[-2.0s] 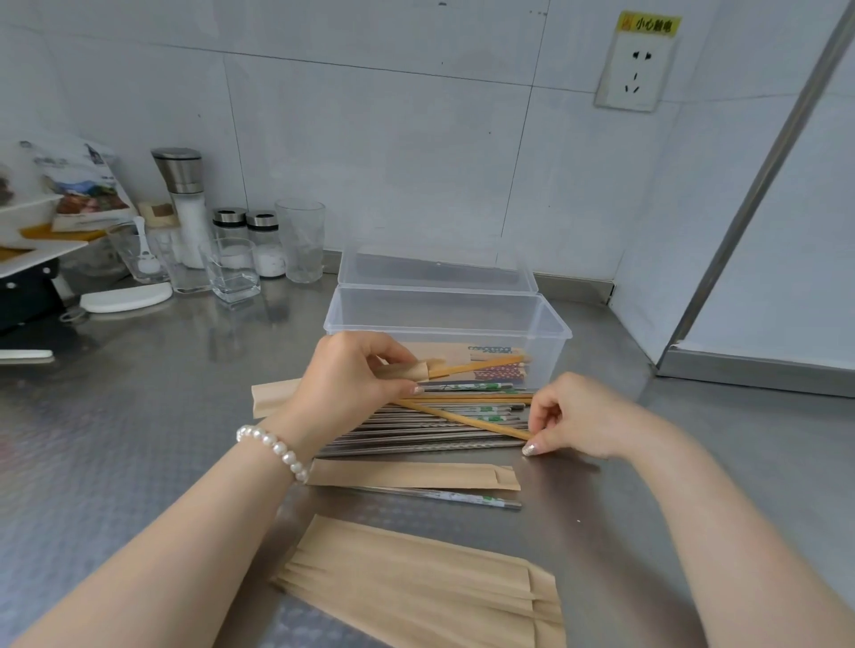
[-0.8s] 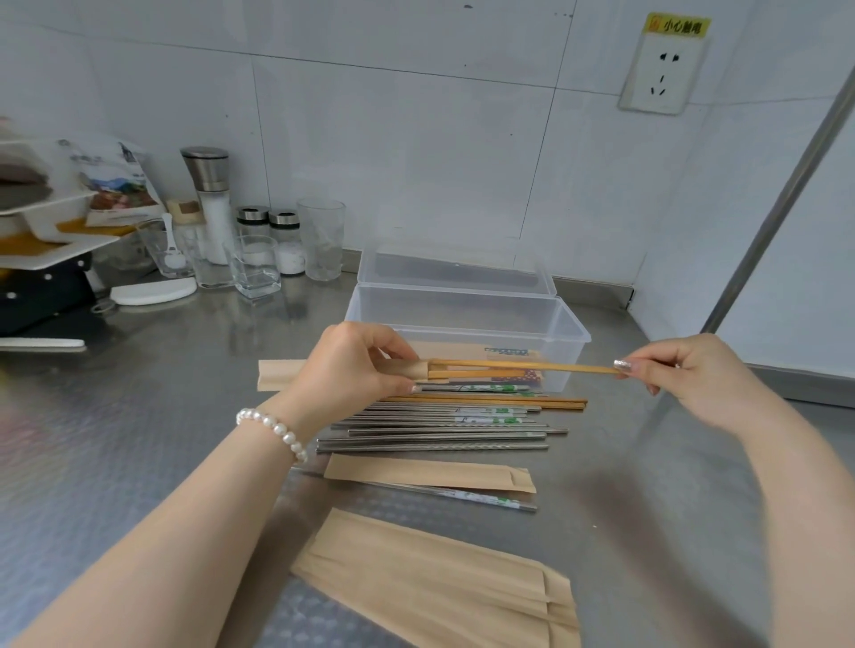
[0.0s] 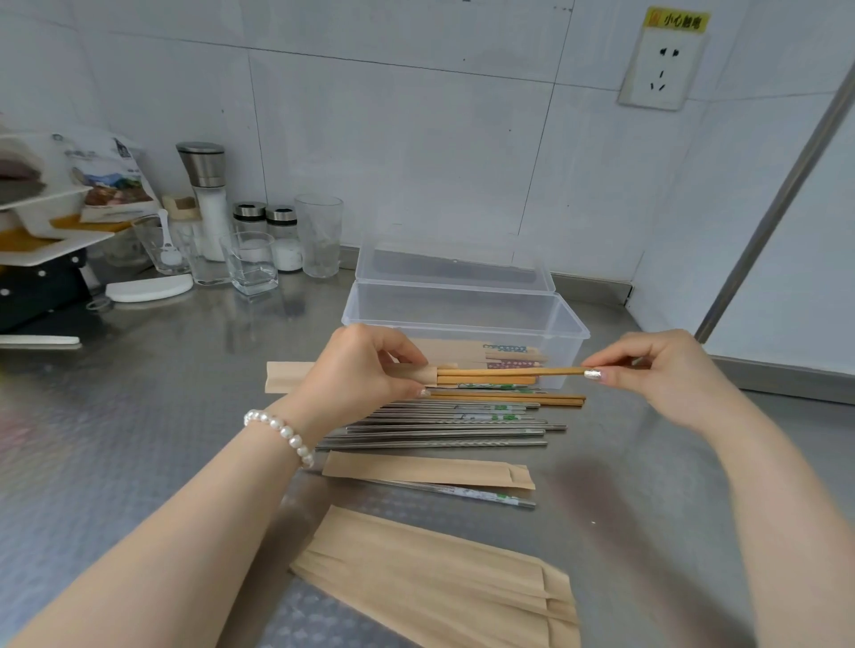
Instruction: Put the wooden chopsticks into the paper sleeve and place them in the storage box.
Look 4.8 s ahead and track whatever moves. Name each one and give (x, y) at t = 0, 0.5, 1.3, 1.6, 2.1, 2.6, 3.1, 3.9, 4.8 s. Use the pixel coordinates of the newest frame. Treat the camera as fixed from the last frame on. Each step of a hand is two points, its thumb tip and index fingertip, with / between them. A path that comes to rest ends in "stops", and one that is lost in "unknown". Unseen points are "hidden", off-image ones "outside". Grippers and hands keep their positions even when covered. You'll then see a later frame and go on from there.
brown paper sleeve: (351, 377) (362, 386) (418, 371) (423, 376) (424, 366) (426, 371) (437, 364) (463, 280) (415, 332)
wooden chopstick: (470, 381) (475, 393) (521, 384) (524, 386) (531, 382) (533, 386) (542, 370) (557, 283) (503, 325)
wooden chopstick: (494, 373) (479, 383) (521, 376) (524, 378) (531, 373) (533, 377) (542, 360) (558, 276) (503, 323)
left hand: (428, 395)/(427, 367) (436, 400)/(437, 376) (402, 346)/(393, 345) (384, 371)/(387, 351) (397, 343)/(412, 350) (399, 346)/(415, 358) (404, 361)/(417, 354) (374, 295)/(411, 341) (387, 301)/(421, 348)
right hand: (588, 372)/(581, 365) (541, 385)/(525, 376) (571, 392)/(554, 375) (574, 395)/(570, 377) (571, 351)/(562, 351) (650, 286)/(535, 326) (623, 295)/(557, 320) (605, 224)/(586, 257) (525, 215)/(547, 221)

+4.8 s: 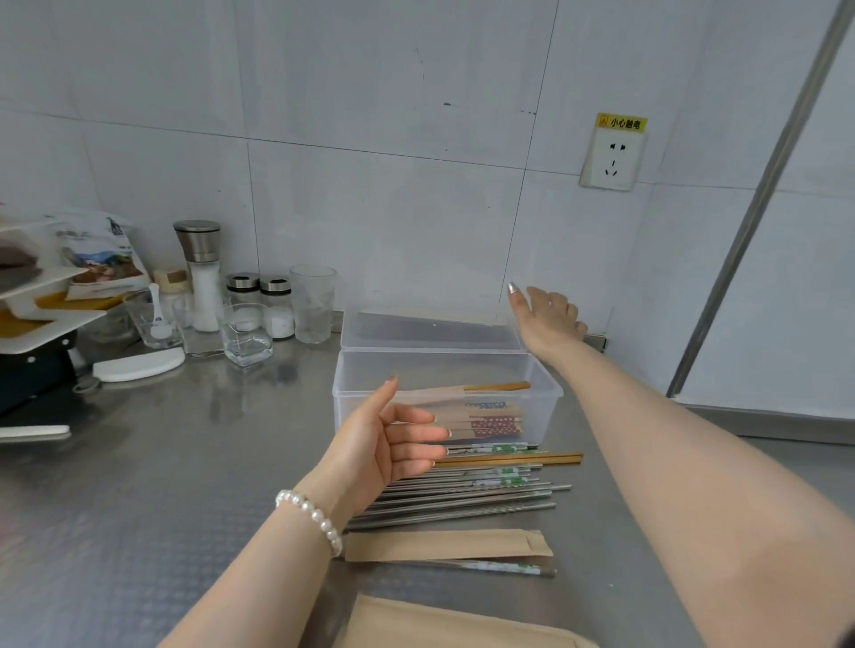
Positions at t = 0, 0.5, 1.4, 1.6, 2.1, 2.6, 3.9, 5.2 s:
brown paper sleeve: (448, 545) (448, 545) (441, 504) (445, 505) (433, 496) (423, 487) (413, 489) (408, 482)
wooden chopstick: (488, 457) (488, 457) (488, 457) (488, 457) (488, 457) (488, 457) (559, 414) (520, 472)
left hand: (399, 377)/(434, 420) (484, 490)/(477, 483) (503, 532)/(508, 477) (498, 527)/(508, 468) (497, 507)/(500, 462) (487, 490)/(485, 454) (480, 499)/(475, 456) (469, 483)/(471, 446)
right hand: (514, 287)/(531, 289) (505, 469)/(519, 462) (513, 500)/(531, 489) (511, 496)/(529, 468) (514, 486)/(527, 459) (555, 443)/(557, 444) (649, 371)/(632, 389) (546, 457)/(527, 481)

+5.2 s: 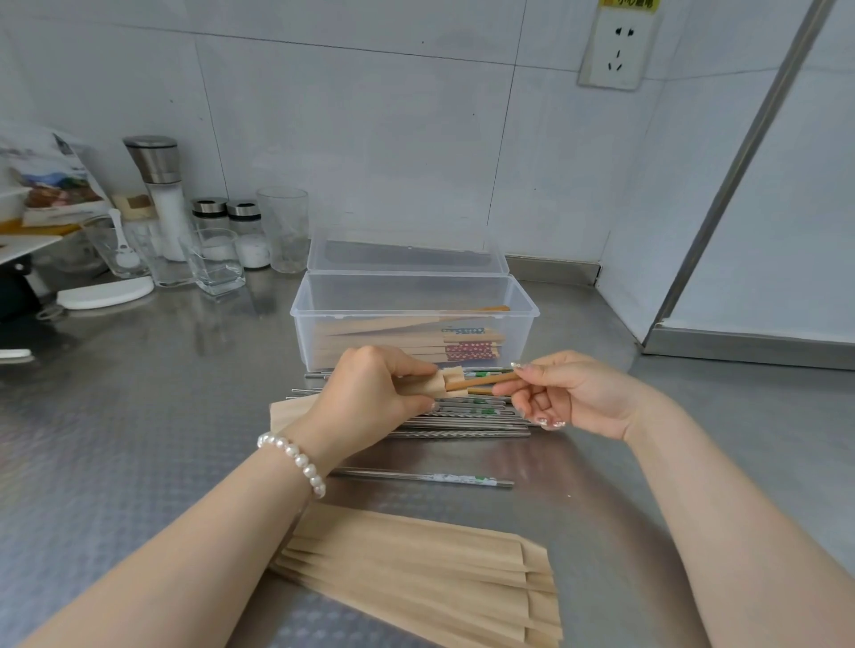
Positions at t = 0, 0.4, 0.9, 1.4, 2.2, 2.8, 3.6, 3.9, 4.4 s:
brown paper sleeve: (370, 401) (368, 397) (364, 393) (362, 394) (357, 391) (354, 392) (360, 390) (395, 348) (390, 351)
wooden chopstick: (470, 382) (475, 382) (470, 391) (465, 388) (459, 379) (457, 370) (462, 368) (500, 338) (496, 344)
wooden chopstick: (481, 391) (481, 391) (484, 392) (476, 288) (537, 349) (477, 357) (462, 360) (500, 331) (497, 335)
left hand: (432, 401)/(436, 366) (433, 402)/(435, 365) (426, 406)/(429, 368) (428, 405)/(428, 367) (422, 398)/(422, 360) (417, 389)/(418, 353) (422, 388)/(420, 348) (392, 322)/(374, 337) (292, 268)/(353, 306)
right hand: (512, 375)/(491, 399) (527, 340)/(508, 361) (526, 396)/(523, 389) (575, 331)/(572, 327) (645, 303)/(639, 326) (550, 327)/(544, 360) (510, 344)/(521, 372) (554, 318)/(567, 345) (561, 300)/(528, 357)

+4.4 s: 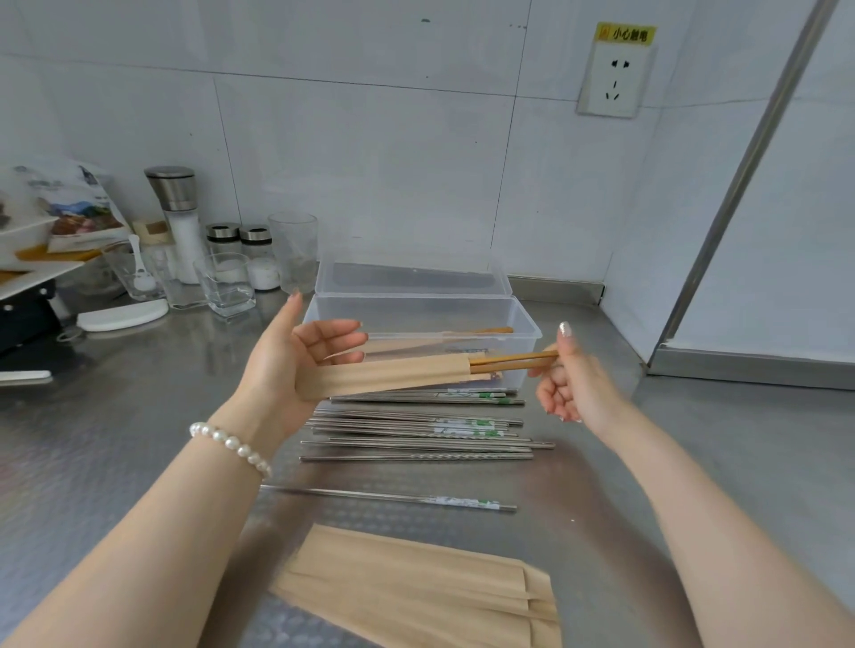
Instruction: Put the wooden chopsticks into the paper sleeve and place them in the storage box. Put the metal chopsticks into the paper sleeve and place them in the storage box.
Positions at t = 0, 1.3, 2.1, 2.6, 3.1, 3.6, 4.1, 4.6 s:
brown paper sleeve: (394, 373) (402, 345) (386, 346) stops
wooden chopstick: (498, 366) (463, 326) (475, 334) stops
wooden chopstick: (498, 358) (459, 321) (475, 333) stops
brown paper sleeve: (425, 552) (425, 552) (425, 552) (425, 552) (422, 508) (409, 458) (400, 428) (361, 413)
metal chopstick: hidden (470, 457) (470, 457) (470, 457) (470, 457) (470, 457) (470, 457) (425, 456)
brown paper sleeve: hidden hidden (418, 573) (418, 573) (418, 532) (418, 523) stops
left hand: (300, 293)/(359, 330) (329, 304)/(355, 362) (444, 500)/(436, 471) (455, 549)/(450, 504) (451, 564)/(449, 502) (476, 499)/(483, 434) (466, 454)/(475, 407) (431, 429)/(429, 386)
right hand: (561, 323)/(530, 379) (494, 290)/(500, 311) (479, 479)/(499, 455) (510, 498)/(520, 479) (500, 521)/(503, 495) (487, 461)/(498, 462) (479, 430)/(497, 434) (497, 461)/(505, 453)

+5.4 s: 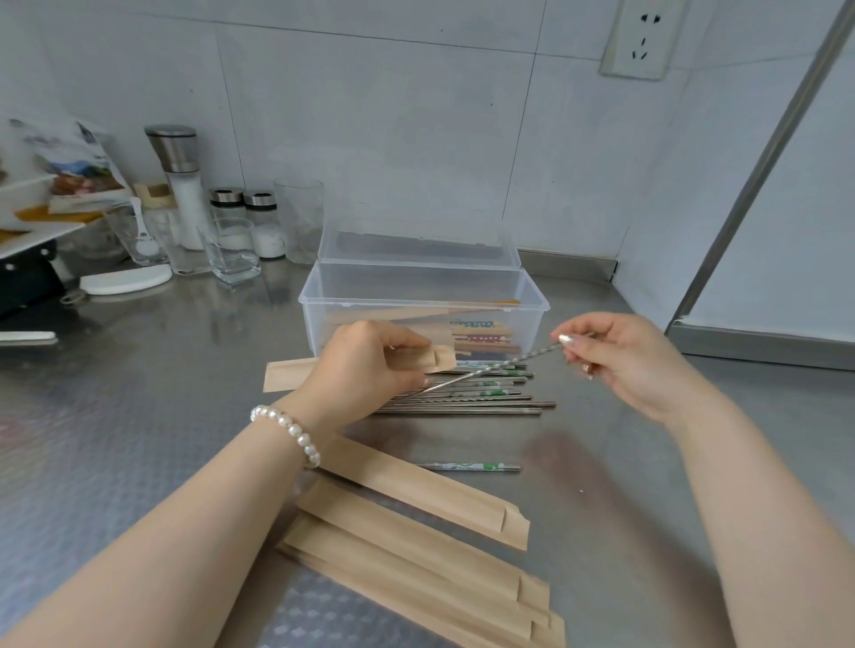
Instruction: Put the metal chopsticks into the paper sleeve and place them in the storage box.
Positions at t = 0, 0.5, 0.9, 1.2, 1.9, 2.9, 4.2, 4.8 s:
metal chopstick: (481, 370) (554, 333) (501, 347) (474, 368) (476, 375) (476, 379) (472, 364) (474, 371)
metal chopstick: hidden hidden hidden hidden hidden (483, 385) (478, 355) (474, 364)
left hand: (427, 379)/(427, 340) (435, 390)/(434, 346) (433, 385)/(435, 345) (434, 389)/(441, 347) (438, 391)/(443, 347) (437, 395)/(439, 353) (431, 384)/(432, 348) (438, 385)/(440, 346)
right hand: (562, 341)/(553, 340) (668, 292)/(649, 310) (580, 314)/(568, 325) (520, 354)/(501, 368) (525, 346)/(517, 357) (528, 380)/(530, 381) (525, 347)/(527, 354) (506, 342)/(490, 356)

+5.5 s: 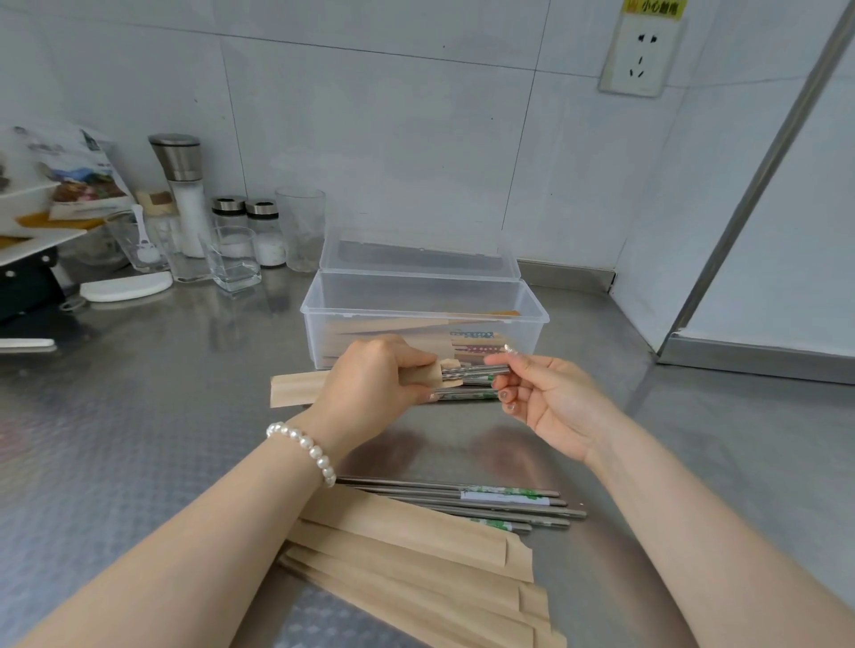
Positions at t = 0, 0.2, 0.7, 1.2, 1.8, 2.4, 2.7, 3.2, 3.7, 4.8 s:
brown paper sleeve: (367, 383) (367, 378) (424, 282) (419, 323) (401, 337) (401, 337) (401, 337) (401, 337) (401, 337) hidden
metal chopstick: (472, 375) (472, 374) (529, 272) (478, 305) (483, 355) (483, 355) (483, 355) (483, 355) (483, 355) hidden
metal chopstick: (472, 369) (472, 368) (529, 266) (478, 300) (483, 353) (483, 353) (483, 353) (483, 353) (483, 353) hidden
brown paper sleeve: (421, 529) (421, 529) (421, 529) (421, 529) (421, 529) (419, 517) (423, 484) (420, 468) (429, 460) (464, 336)
metal chopstick with green floral print: (489, 524) (489, 524) (489, 524) (489, 524) (489, 524) (488, 504) (481, 470) (415, 474) (415, 474) hidden
left hand: (434, 389)/(438, 352) (437, 388)/(439, 345) (381, 304)/(388, 295) (382, 318)/(391, 313) (475, 475)/(451, 428) (478, 517)/(468, 461) (476, 482)/(460, 430) (470, 464)/(453, 419) (437, 470)/(436, 426) (466, 378)/(429, 287)
right hand: (500, 356)/(482, 362) (498, 361)/(483, 363) (558, 254)/(545, 260) (495, 275)/(494, 290) (494, 283)/(503, 317) (494, 378)/(498, 387) (498, 445)/(507, 440) (483, 466)/(484, 449) (516, 463)/(525, 456) (564, 346)/(561, 333)

